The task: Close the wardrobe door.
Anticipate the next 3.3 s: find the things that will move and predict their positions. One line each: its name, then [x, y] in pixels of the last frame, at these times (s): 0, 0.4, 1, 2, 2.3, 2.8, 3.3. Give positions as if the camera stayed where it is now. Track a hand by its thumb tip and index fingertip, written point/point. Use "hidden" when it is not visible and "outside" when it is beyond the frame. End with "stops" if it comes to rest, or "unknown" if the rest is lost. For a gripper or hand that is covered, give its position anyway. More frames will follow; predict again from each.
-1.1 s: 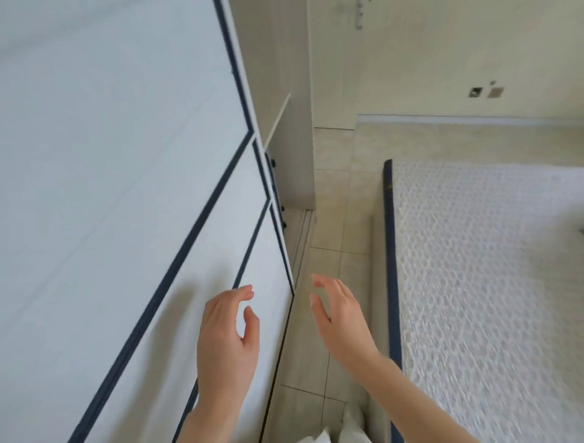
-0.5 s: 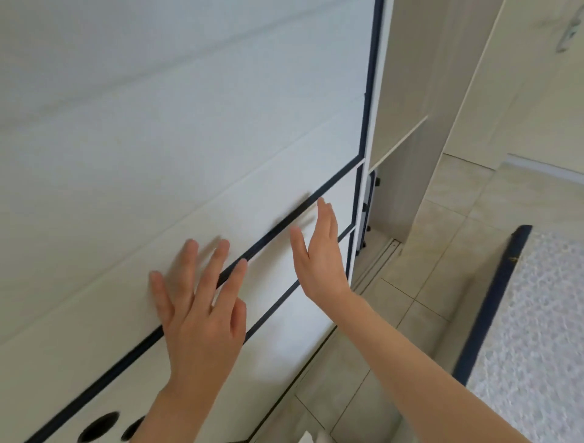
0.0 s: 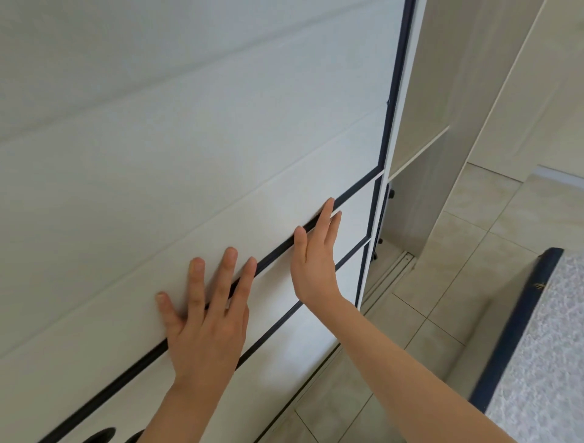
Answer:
white sliding wardrobe door with black trim: [233, 224] [285, 192] [358, 144] [427, 90] [434, 83] [433, 83] [424, 87]
left hand: [235, 290]/[244, 260] [278, 251]/[301, 218] [357, 190]/[370, 163] [435, 120]/[437, 106] [444, 114]/[447, 98] [440, 121]/[452, 94] [447, 144]/[458, 113]
right hand: [302, 227]/[331, 201] [345, 191]/[367, 170] [400, 139]/[417, 131] [464, 90]/[476, 84] [472, 86]/[484, 77] [472, 87]/[484, 78] [475, 97]/[476, 91]

